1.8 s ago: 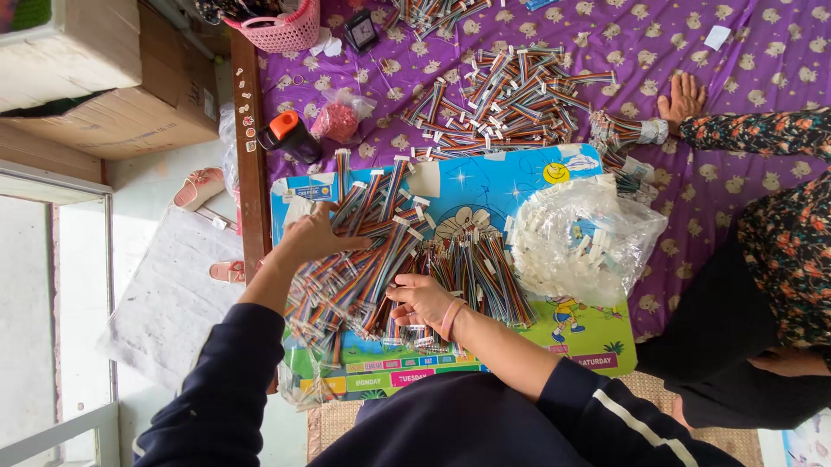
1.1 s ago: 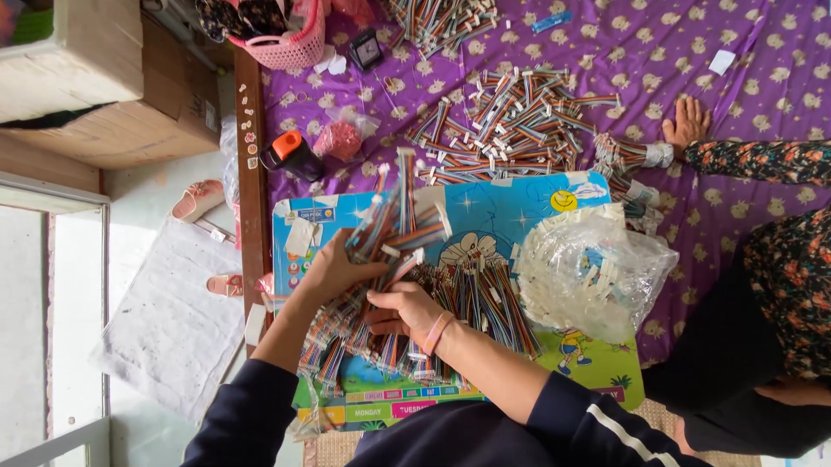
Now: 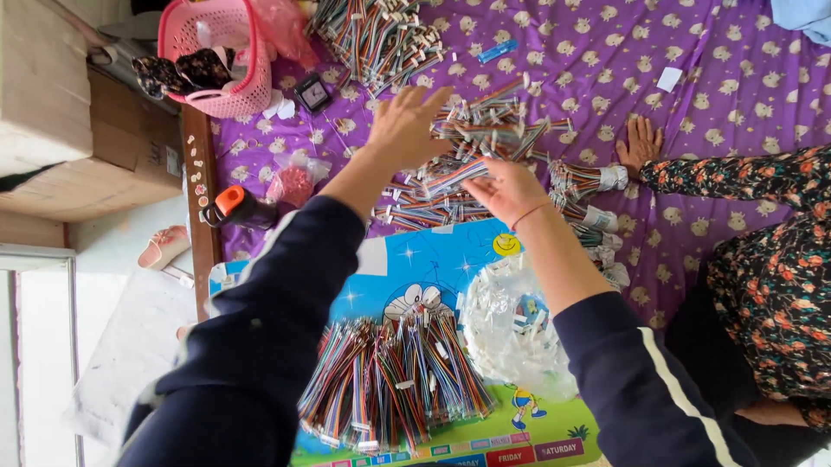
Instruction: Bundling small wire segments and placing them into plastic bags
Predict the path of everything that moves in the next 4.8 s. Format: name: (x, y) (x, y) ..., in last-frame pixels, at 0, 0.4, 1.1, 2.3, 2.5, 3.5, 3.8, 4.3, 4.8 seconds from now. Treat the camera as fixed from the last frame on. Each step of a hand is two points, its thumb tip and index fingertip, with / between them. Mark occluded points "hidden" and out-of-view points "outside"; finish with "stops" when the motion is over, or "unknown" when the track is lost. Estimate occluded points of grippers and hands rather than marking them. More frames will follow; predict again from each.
bunch of ribbon cables with white connectors: (474, 143) (466, 162) stops
bundle of multicolored ribbon wires: (393, 376) (393, 376) (393, 376) (380, 407) (373, 415) (367, 415) (374, 415) (379, 437) (390, 440)
left hand: (451, 146)/(451, 83) (266, 321)/(236, 288) (299, 410)/(284, 411) (317, 352)/(316, 341) (312, 370)/(308, 363) (293, 386)/(296, 386) (338, 377)/(309, 381) (421, 410)/(386, 387) (393, 396)/(386, 393)
right hand: (485, 162)/(478, 157) (541, 206)/(518, 197) (448, 380)/(438, 358) (457, 388)/(478, 363) (442, 402)/(471, 364) (446, 400)/(460, 410) (426, 386)/(447, 395) (400, 418)/(404, 405) (426, 406)/(429, 401)

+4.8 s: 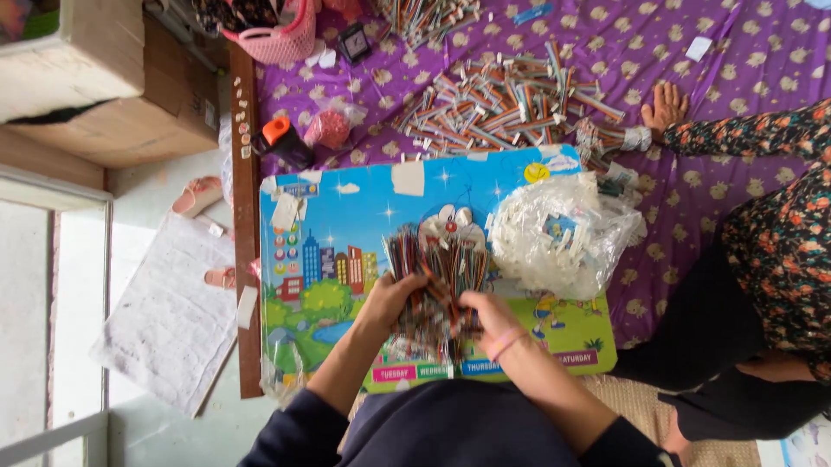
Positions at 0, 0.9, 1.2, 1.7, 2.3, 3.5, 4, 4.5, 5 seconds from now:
bundle of multicolored ribbon wires: (432, 292) (429, 285) (389, 286) (354, 301) (322, 315) (442, 289) (442, 290) (442, 284) (442, 284)
multicolored ribbon wire strip: hidden hidden (438, 294) (426, 293) (382, 311) hidden hidden hidden hidden
left hand: (429, 280)/(419, 285) (468, 287)/(439, 279) (408, 303)/(408, 289) (360, 306)/(360, 294) (334, 319)/(331, 310) (421, 292)/(392, 268) (417, 293)/(392, 268) (410, 279)/(387, 258) (550, 242)/(512, 185)
right hand: (454, 300)/(456, 300) (424, 309)/(426, 295) (374, 340)/(384, 288) (443, 322)/(452, 325) (406, 349)/(409, 349) unknown

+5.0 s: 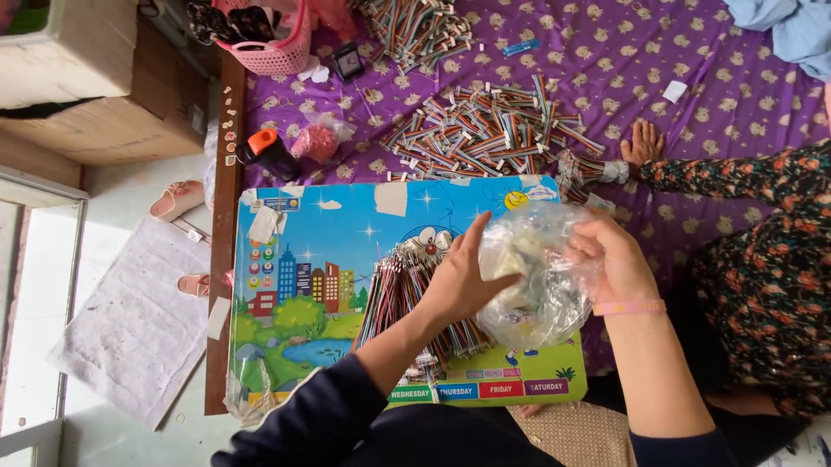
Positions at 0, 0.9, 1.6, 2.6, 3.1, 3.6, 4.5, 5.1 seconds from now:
clear plastic bag of white connectors: (535, 275) (512, 284) (523, 267) (522, 274) (530, 252) (522, 239) (497, 234) hidden
left hand: (524, 275)/(491, 215) (453, 236)/(476, 252) (466, 242)/(480, 230) (493, 249)/(479, 241) (457, 215)/(466, 224) (513, 262)/(512, 230) (392, 208)/(413, 208) (373, 249)/(392, 261)
right hand: (572, 223)/(579, 218) (570, 250)/(563, 260) (591, 240)/(562, 238) (581, 240)/(571, 240) (562, 277)/(574, 232) (516, 271)/(516, 240) (496, 197)/(499, 180) unknown

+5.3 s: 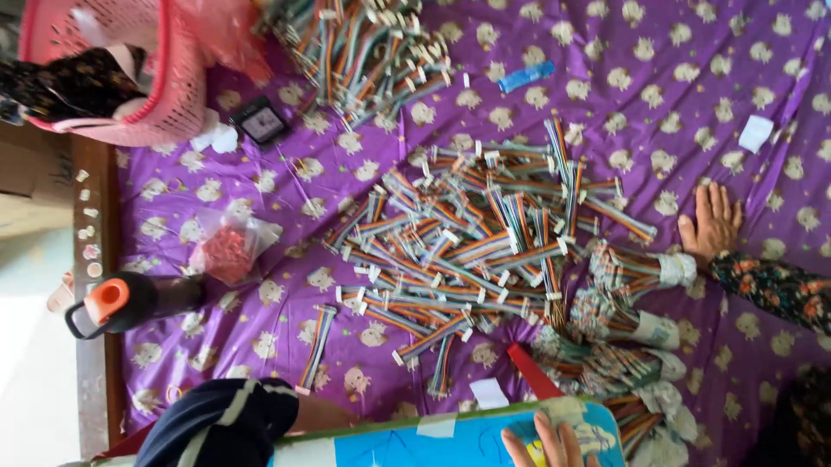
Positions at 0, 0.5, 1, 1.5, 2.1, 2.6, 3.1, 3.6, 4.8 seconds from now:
large pink plastic bag: hidden hidden (340, 355) outside hidden hidden hidden hidden outside
left hand: (343, 449)/(360, 447) (324, 416)/(321, 413) (340, 287)/(332, 299) outside unknown
right hand: (506, 458)/(505, 431) outside/(506, 427) outside/(508, 431) outside/(531, 454) outside unknown

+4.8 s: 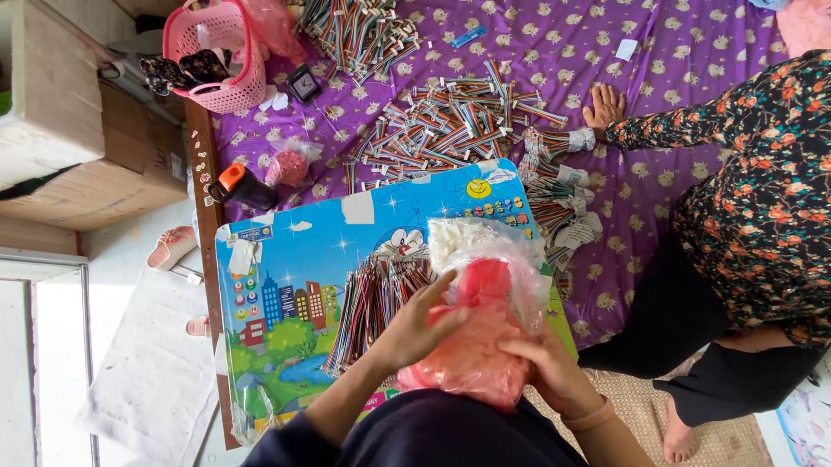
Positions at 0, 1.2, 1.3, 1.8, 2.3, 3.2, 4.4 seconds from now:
large pink plastic bag: (470, 344) (494, 253) (515, 239) (572, 213) (557, 191) (517, 203) (538, 124)
left hand: (469, 316)/(461, 275) (439, 245)/(432, 250) (466, 220)/(459, 225) (614, 138)/(599, 139) (462, 235)/(452, 240) (453, 189)/(465, 200) (452, 124)/(448, 85)
right hand: (495, 344)/(494, 299) (535, 259)/(517, 265) (564, 252)/(540, 257) (578, 219)/(589, 198) (596, 208)/(592, 211) (591, 203)/(594, 236) (611, 174)/(596, 171)

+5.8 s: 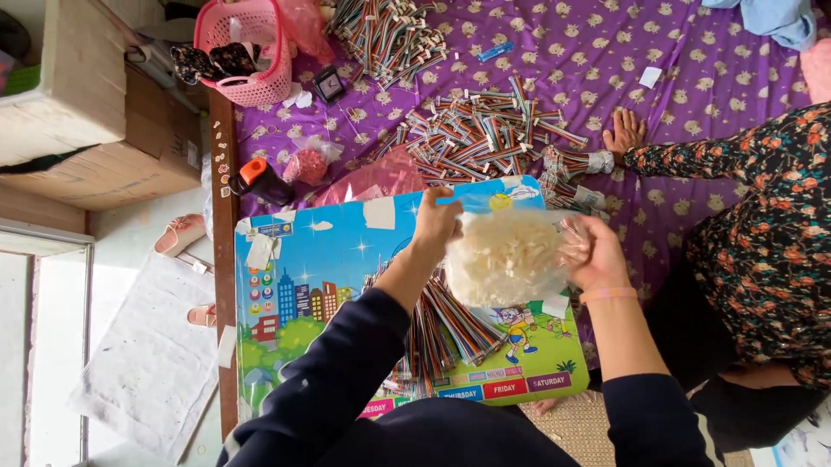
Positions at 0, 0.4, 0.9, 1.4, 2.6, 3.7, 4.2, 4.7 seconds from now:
clear plastic bag of white connectors: (509, 254) (513, 273) (516, 234) (509, 246) (497, 261) stops
multicolored ribbon wire strip: hidden hidden hidden hidden hidden (387, 336) (369, 288) (368, 309)
handful of white connectors: hidden hidden hidden hidden (535, 271) (458, 396) (436, 336) hidden
left hand: (457, 210)/(459, 196) (471, 297)/(457, 259) (445, 198)/(445, 184) (463, 252)/(461, 217) (352, 343)/(352, 336) (347, 297)/(372, 297) (401, 333)/(397, 358) (359, 277)/(374, 281)
right hand: (583, 215)/(565, 223) (535, 261)/(567, 244) (572, 257)/(587, 211) (520, 273)/(543, 227) (528, 239)/(510, 251) (419, 383)/(438, 402) (402, 345)/(408, 360) (403, 362)/(401, 371)

